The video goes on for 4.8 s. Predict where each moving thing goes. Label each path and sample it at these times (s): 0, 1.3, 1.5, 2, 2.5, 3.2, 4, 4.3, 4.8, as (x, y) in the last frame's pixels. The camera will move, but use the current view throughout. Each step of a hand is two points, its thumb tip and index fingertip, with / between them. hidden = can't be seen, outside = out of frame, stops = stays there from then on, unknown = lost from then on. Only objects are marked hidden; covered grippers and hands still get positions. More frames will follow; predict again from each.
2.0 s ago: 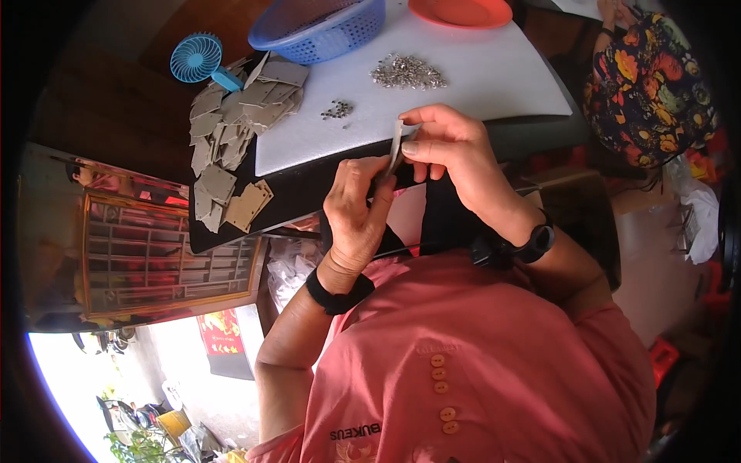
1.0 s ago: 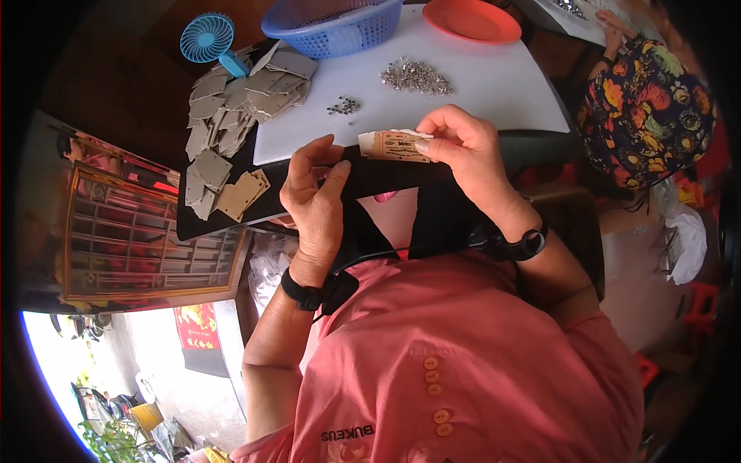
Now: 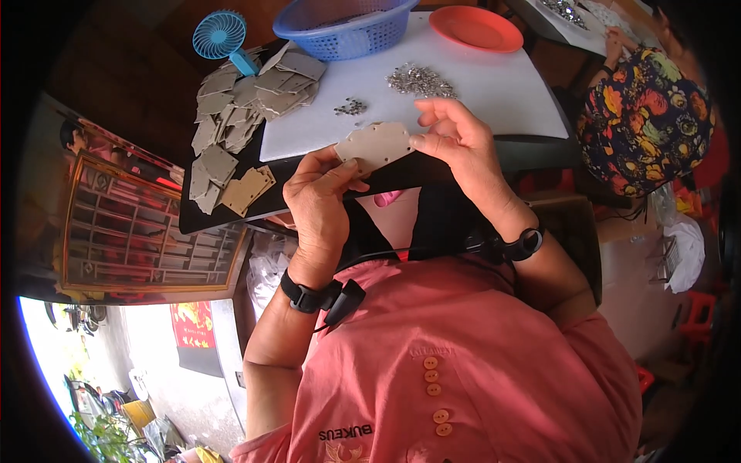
cardboard earring card: (374, 146) (393, 148) (398, 157) (397, 157) (400, 156) (410, 160) stops
left hand: (349, 162)/(346, 149) (377, 160)/(375, 145) (386, 167)/(388, 148) (386, 167)/(387, 152) (386, 169)/(382, 142) (416, 167)/(421, 144) (409, 152)/(408, 139) stops
right hand: (416, 138)/(419, 118) (425, 141)/(426, 124) (434, 152)/(436, 146) (420, 156)/(423, 148) (418, 156)/(426, 145) (425, 161)/(433, 156) (446, 128)/(442, 96) (445, 146)/(440, 107) (461, 116)/(459, 109)

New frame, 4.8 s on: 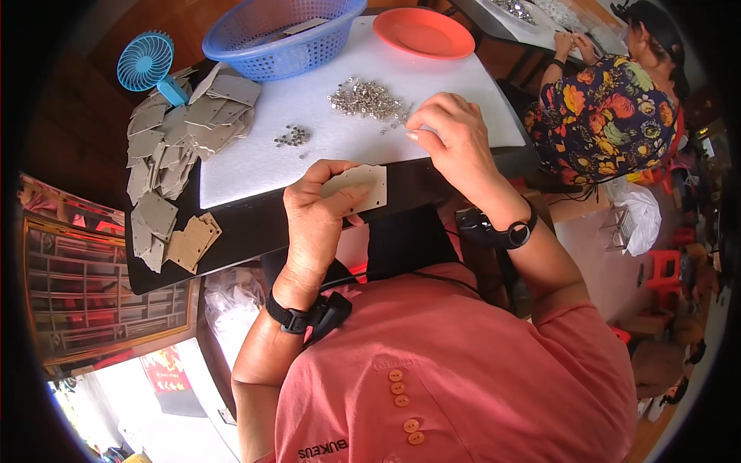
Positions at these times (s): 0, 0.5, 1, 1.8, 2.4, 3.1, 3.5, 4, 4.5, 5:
right hand: (413, 135)/(412, 128) (406, 128)/(404, 128) (404, 132)/(399, 132) (407, 132)/(404, 131) (403, 130)/(395, 131) (401, 133)/(399, 131) (375, 161)/(376, 160) (370, 165)/(376, 163) stops

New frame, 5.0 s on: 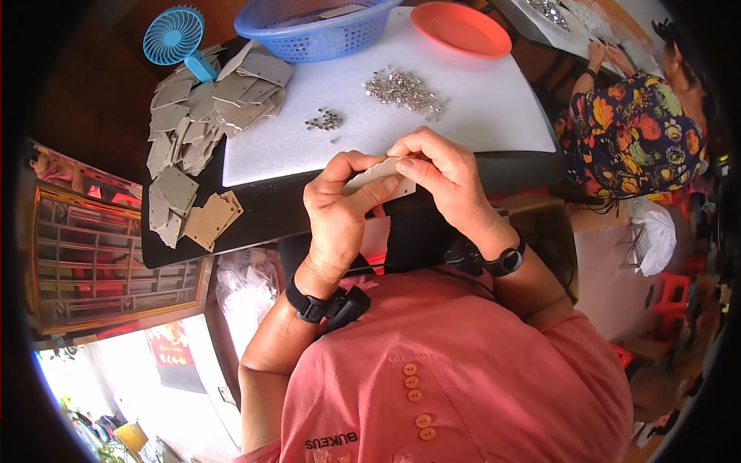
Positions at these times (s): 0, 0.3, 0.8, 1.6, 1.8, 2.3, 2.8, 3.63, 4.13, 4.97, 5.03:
cardboard earring card: (380, 178) (385, 180) (389, 182) (435, 166) (430, 167) (391, 178) (385, 175) (386, 181) (383, 183) (361, 172) (357, 171)
left hand: (391, 179)/(385, 165) (389, 186)/(384, 167) (393, 192)/(391, 169) (424, 179)/(422, 155) (413, 186)/(411, 153) (373, 188)/(366, 156) (374, 184)/(368, 156) (383, 188)/(379, 158) (383, 190)/(378, 161) (371, 178)/(368, 144) (355, 174)/(346, 141)
right hand: (402, 161)/(406, 153) (403, 162)/(409, 158) (412, 166)/(419, 162) (453, 151)/(456, 143) (453, 157)/(454, 148) (440, 129)/(441, 129) (428, 128)/(427, 125) (391, 160)/(399, 158) (391, 163)/(398, 160) (387, 154)/(394, 150) (360, 157)/(373, 153)

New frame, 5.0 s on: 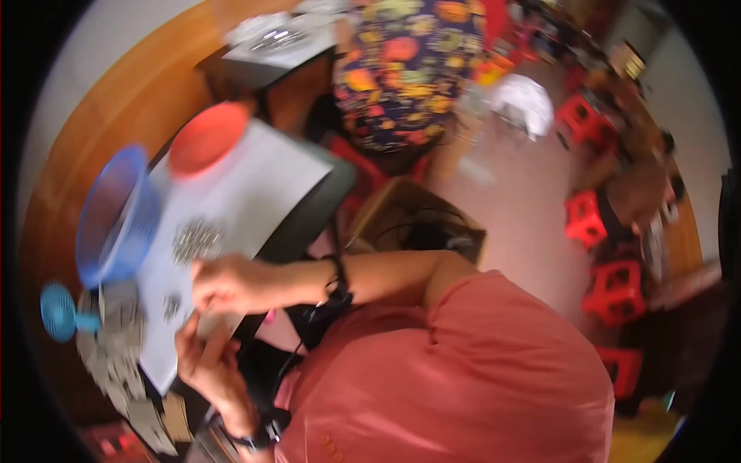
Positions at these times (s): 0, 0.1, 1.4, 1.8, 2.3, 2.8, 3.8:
cardboard earring card: (215, 324) (213, 324) (216, 314) (214, 308) (208, 310) (234, 304) (239, 305)
left hand: (225, 321)/(205, 300) (214, 327)/(192, 310) (207, 318)/(206, 311) (206, 315)/(199, 303) (209, 311)/(194, 295) (234, 311)/(216, 295) (245, 314)/(226, 296)
right hand: (219, 297)/(218, 293) (207, 314)/(209, 307) (208, 306)/(206, 297) (207, 301)/(205, 292) (204, 299)/(203, 291) (226, 291)/(225, 287) (228, 295)/(227, 288)

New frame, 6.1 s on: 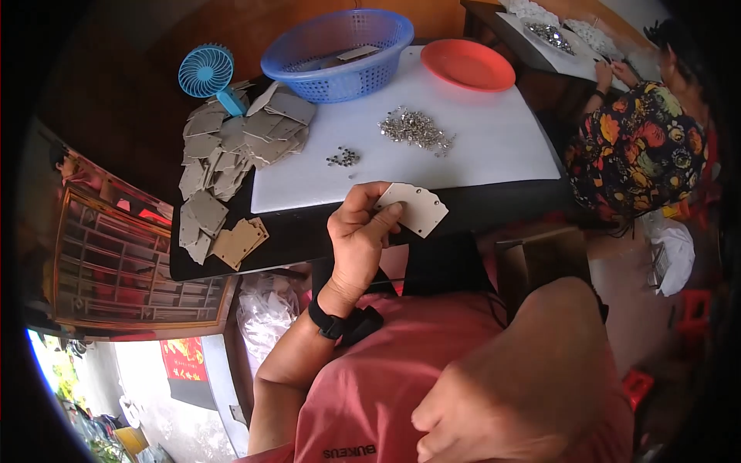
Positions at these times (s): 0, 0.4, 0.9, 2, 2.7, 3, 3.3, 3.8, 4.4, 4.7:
cardboard earring card: (411, 208) (418, 206) (420, 208) (419, 209) (419, 198) (408, 216) (374, 206) (381, 208) (381, 216) (381, 217)
left hand: (397, 207)/(394, 190) (402, 203)/(400, 186) (407, 203)/(404, 186) (408, 202)/(404, 184) (411, 204)/(404, 190) (398, 218)/(394, 207) (367, 226)/(378, 212) (396, 237)/(393, 220) (379, 237)/(377, 226) (378, 236)/(376, 225)
right hand: outside (491, 132)/(487, 126) (467, 134)/(466, 129) (408, 191)/(416, 187) (408, 186)/(406, 173) (403, 201)/(408, 193) (389, 206)/(396, 199) (410, 217)/(408, 213) (360, 165)/(358, 164) (360, 169)/(362, 167)

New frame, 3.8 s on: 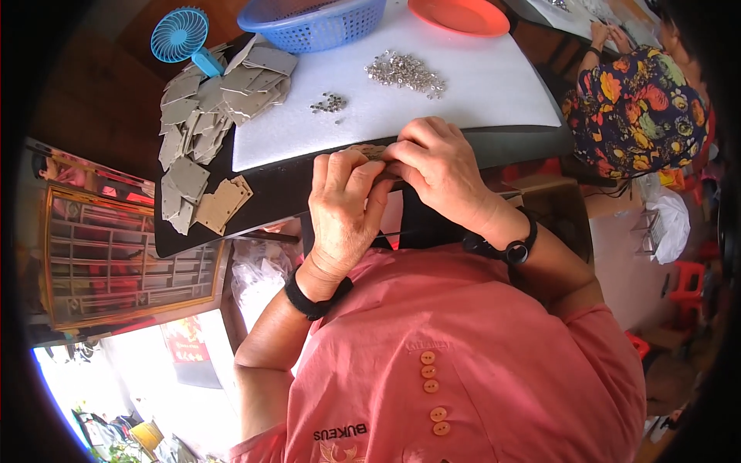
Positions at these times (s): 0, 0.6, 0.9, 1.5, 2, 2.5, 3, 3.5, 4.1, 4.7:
cardboard earring card: (369, 155) (369, 164) (370, 165) stops
left hand: (387, 185)/(383, 167) (369, 187)/(366, 174) (368, 186)/(365, 174) (371, 186)/(370, 174) stops
right hand: (401, 163)/(399, 159) (344, 113)/(342, 113) (345, 118)/(346, 116) (413, 152)/(417, 152) (409, 153)/(412, 152) (405, 155)/(411, 153) (404, 142)/(405, 147) (401, 145)/(405, 142) (366, 108)/(346, 101) (357, 85)/(355, 87)

